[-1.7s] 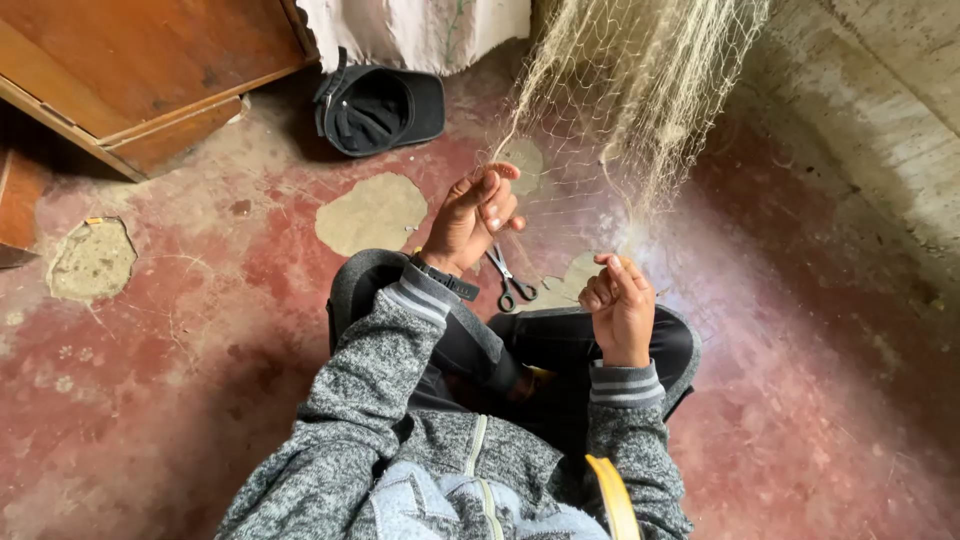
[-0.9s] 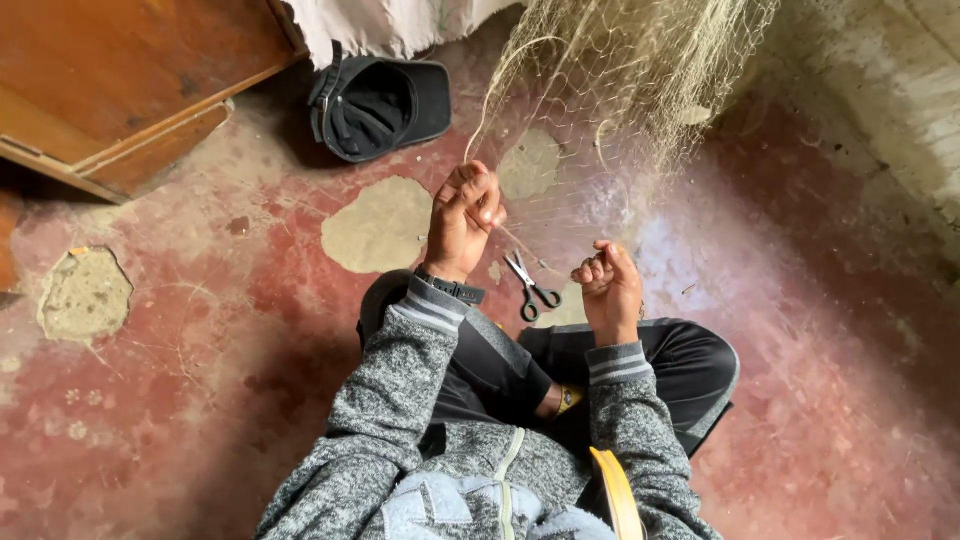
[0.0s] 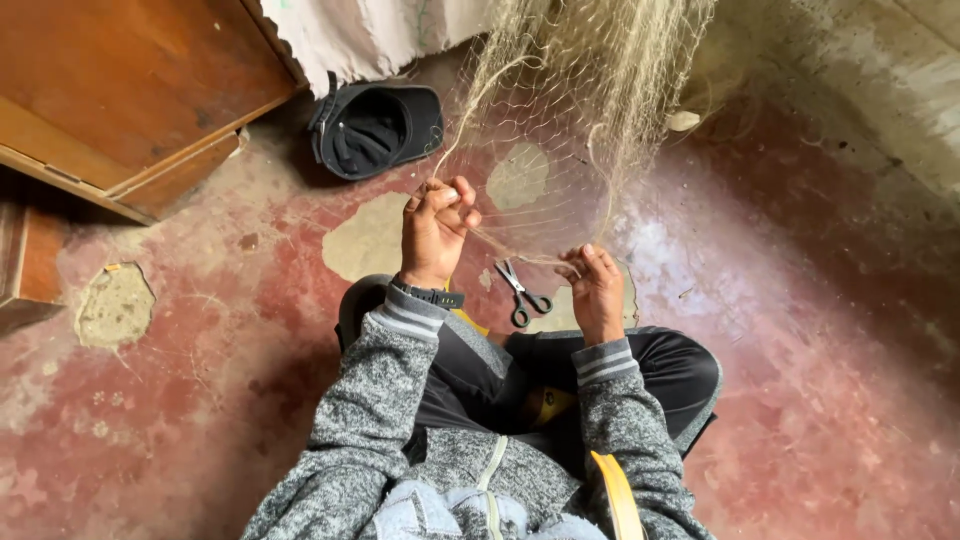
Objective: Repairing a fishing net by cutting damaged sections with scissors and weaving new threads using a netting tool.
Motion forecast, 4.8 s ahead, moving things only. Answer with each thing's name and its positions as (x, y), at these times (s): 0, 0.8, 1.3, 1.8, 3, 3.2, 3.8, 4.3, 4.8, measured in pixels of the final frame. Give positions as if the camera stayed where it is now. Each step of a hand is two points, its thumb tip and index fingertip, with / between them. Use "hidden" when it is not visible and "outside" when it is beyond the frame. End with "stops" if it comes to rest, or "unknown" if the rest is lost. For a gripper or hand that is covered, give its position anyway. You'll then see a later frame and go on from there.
pale fishing net: (578, 98) (575, 75) (564, 66) (584, 74) (579, 74) (574, 73) (561, 83) (555, 90) (550, 94)
black-handled scissors: (521, 294) (516, 278) (531, 263) (493, 255) (497, 265) (539, 294) (512, 286) (517, 275) (514, 278)
left hand: (456, 191)/(450, 199) (458, 193)/(461, 197) (446, 199)/(449, 203) (458, 212)/(461, 215) (453, 214)/(459, 217) (441, 212)/(450, 218) (442, 214)/(445, 219) (450, 225)/(453, 225) (450, 232)/(453, 230)
right hand: (589, 248)/(583, 252) (512, 298)/(528, 288) (532, 282)/(530, 255) (506, 292)/(483, 244) (513, 307)/(489, 256) (554, 347)/(524, 279) (518, 321)/(519, 276) (535, 315)/(527, 268) (535, 321)/(525, 273)

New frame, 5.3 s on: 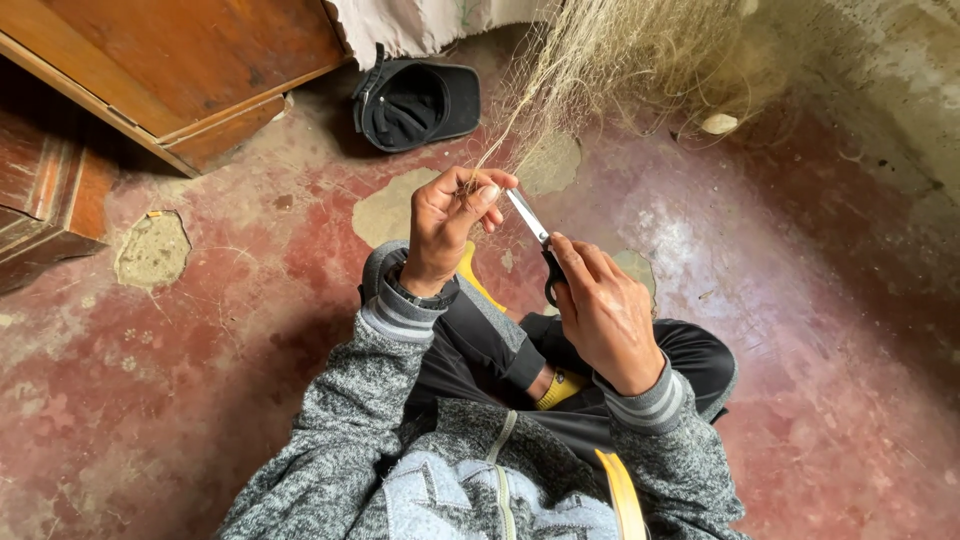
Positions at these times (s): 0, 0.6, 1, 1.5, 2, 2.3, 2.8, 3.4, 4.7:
black-handled scissors: (545, 243) (559, 241) (510, 284) (510, 269) (508, 263) (510, 264) (511, 263) (548, 255) (537, 263)
right hand: (559, 286)/(555, 239) (571, 284)/(570, 236) (519, 332)/(509, 280) (511, 310)/(507, 262) (511, 307)/(507, 258) (516, 312)/(505, 262) (511, 313)/(507, 264) (567, 290)/(561, 250) (550, 296)/(545, 252)

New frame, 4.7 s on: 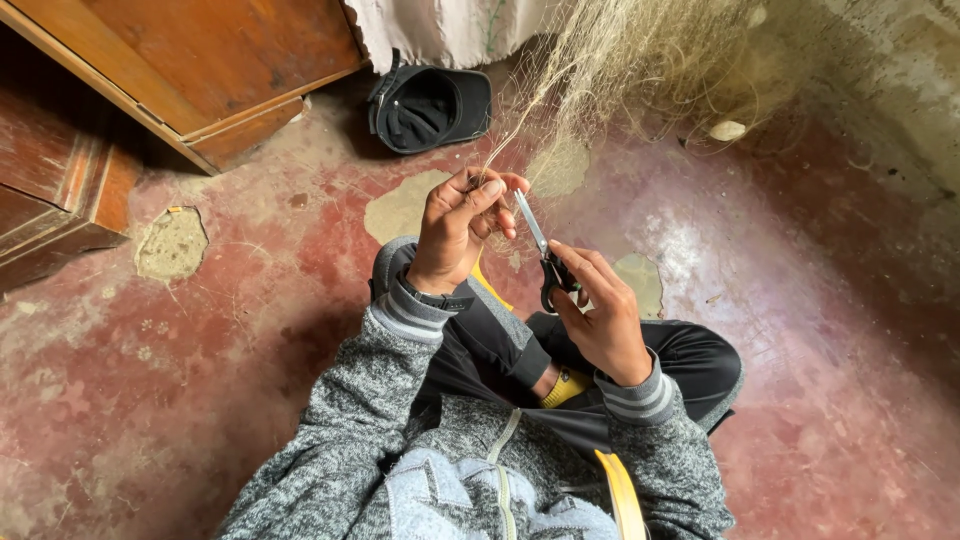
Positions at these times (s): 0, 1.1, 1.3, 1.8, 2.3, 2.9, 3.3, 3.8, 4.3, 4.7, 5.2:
black-handled scissors: (545, 253) (619, 256) (595, 259) (563, 272) stops
left hand: (495, 184)/(500, 188) (478, 172)/(483, 177) (474, 169)/(482, 177) (466, 163)/(478, 177) (498, 178)/(512, 173) (489, 166)/(494, 176) (508, 182)/(516, 183) (526, 200)/(533, 191) (529, 202)/(528, 193) (532, 205)/(531, 195) (534, 210)/(528, 206)
right hand: (557, 286)/(553, 242) (621, 287)/(624, 256) (601, 287)/(600, 271) (569, 287)/(574, 292) (543, 159)/(533, 149) (591, 205)/(587, 200) (572, 212)/(567, 209) (571, 217)/(571, 212) (578, 219)/(570, 219) (574, 220)/(571, 221) (566, 227)/(566, 224)

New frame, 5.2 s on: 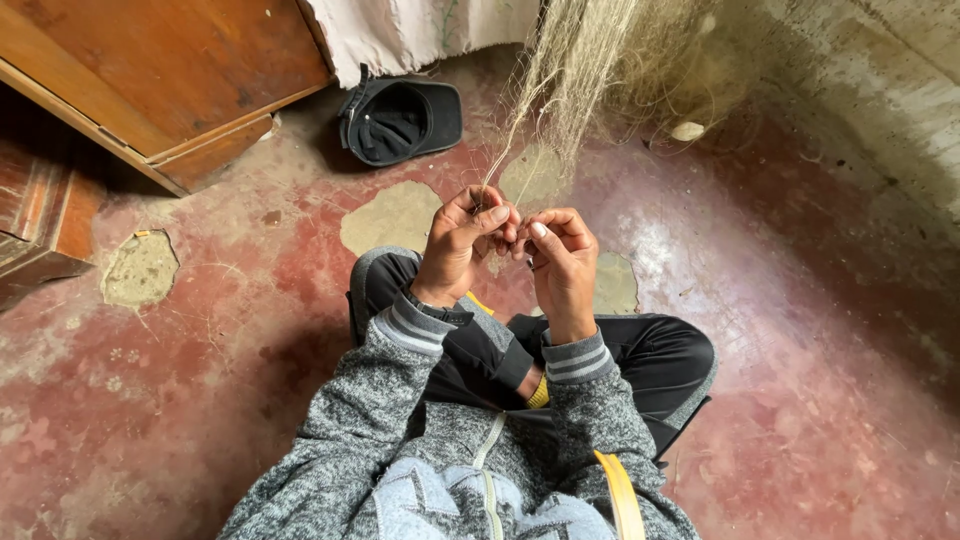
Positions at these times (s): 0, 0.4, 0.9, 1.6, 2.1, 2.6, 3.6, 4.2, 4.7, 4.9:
left hand: (504, 210)/(499, 207) (502, 208)/(491, 204) (495, 205)/(480, 201) (480, 198)/(469, 196) (474, 191)/(464, 187) (484, 213)/(476, 206) (491, 208)/(487, 198) (480, 215)/(480, 205) (477, 222)/(476, 209) (478, 223)/(477, 210)
right hand: (536, 225)/(537, 222) (535, 226)/(538, 220) (528, 228)/(539, 218) (526, 232)/(536, 222) (527, 235)/(537, 225) (544, 231)/(541, 224) (551, 221)/(560, 195) (532, 198)/(527, 158) (531, 229)/(512, 190) (526, 231)/(510, 194)

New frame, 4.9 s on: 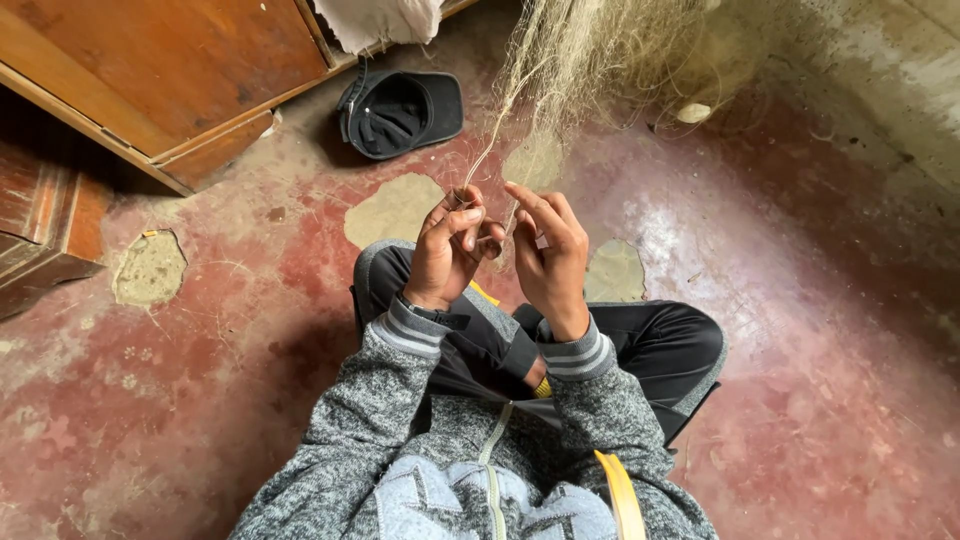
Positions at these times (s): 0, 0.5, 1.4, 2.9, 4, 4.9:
pale fishing net: (573, 72) (571, 78) (559, 82) (570, 75) (564, 89) (584, 91)
yellow netting needle: (621, 495) (621, 495) (621, 495) (621, 495) (564, 242) (584, 249)
left hand: (477, 213)/(476, 200) (475, 215)/(474, 202) (470, 207)/(472, 192) (468, 209)/(472, 197) (456, 200)/(475, 184) (457, 200)/(471, 187)
right hand: (525, 219)/(507, 182) (524, 222)/(522, 190) (512, 230)/(509, 194) (523, 232)/(549, 181) (567, 232)/(561, 231) (547, 217)/(540, 209)

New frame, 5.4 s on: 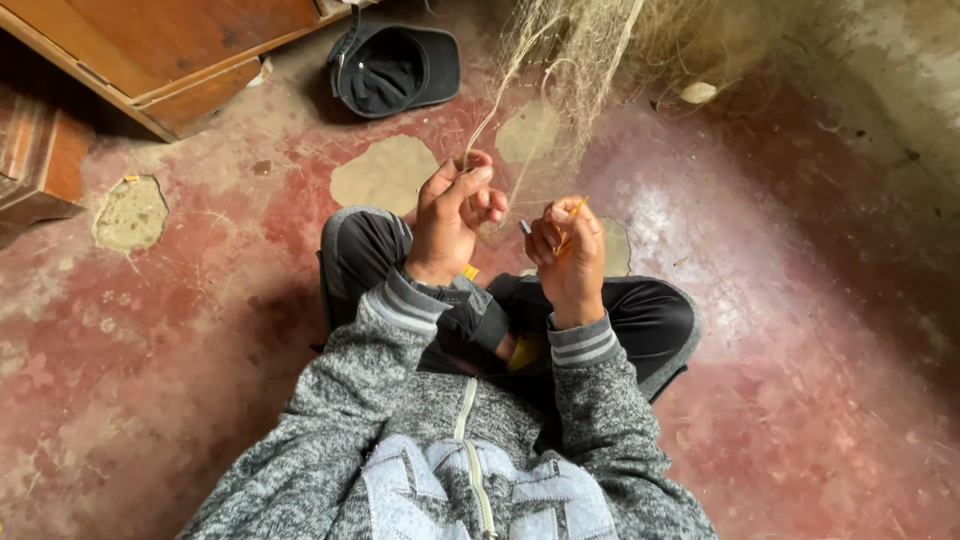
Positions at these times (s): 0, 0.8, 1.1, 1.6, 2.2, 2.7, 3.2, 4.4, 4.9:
pale fishing net: (578, 63) (575, 40) (567, 34) (561, 50) (563, 47) (541, 84) (546, 116) (520, 104) (519, 90)
yellow netting needle: (567, 225) (581, 226) (570, 222) (572, 222) (581, 206) (588, 204) (592, 197) (612, 86) hidden
left hand: (487, 172)/(487, 159) (483, 153)/(485, 143) (473, 146)/(479, 138) (474, 151)/(479, 144) (469, 148)/(479, 160) (466, 161)/(469, 170) (484, 162)/(484, 166) (472, 118)/(486, 108) (500, 130)/(510, 125)
right hand: (556, 213)/(552, 216) (566, 211)/(564, 216) (551, 206)/(555, 210) (551, 204)/(552, 207) (559, 189)/(559, 192) (557, 193)/(555, 194) (558, 196)/(560, 201) (598, 48)/(600, 76) (578, 23)/(602, 49)

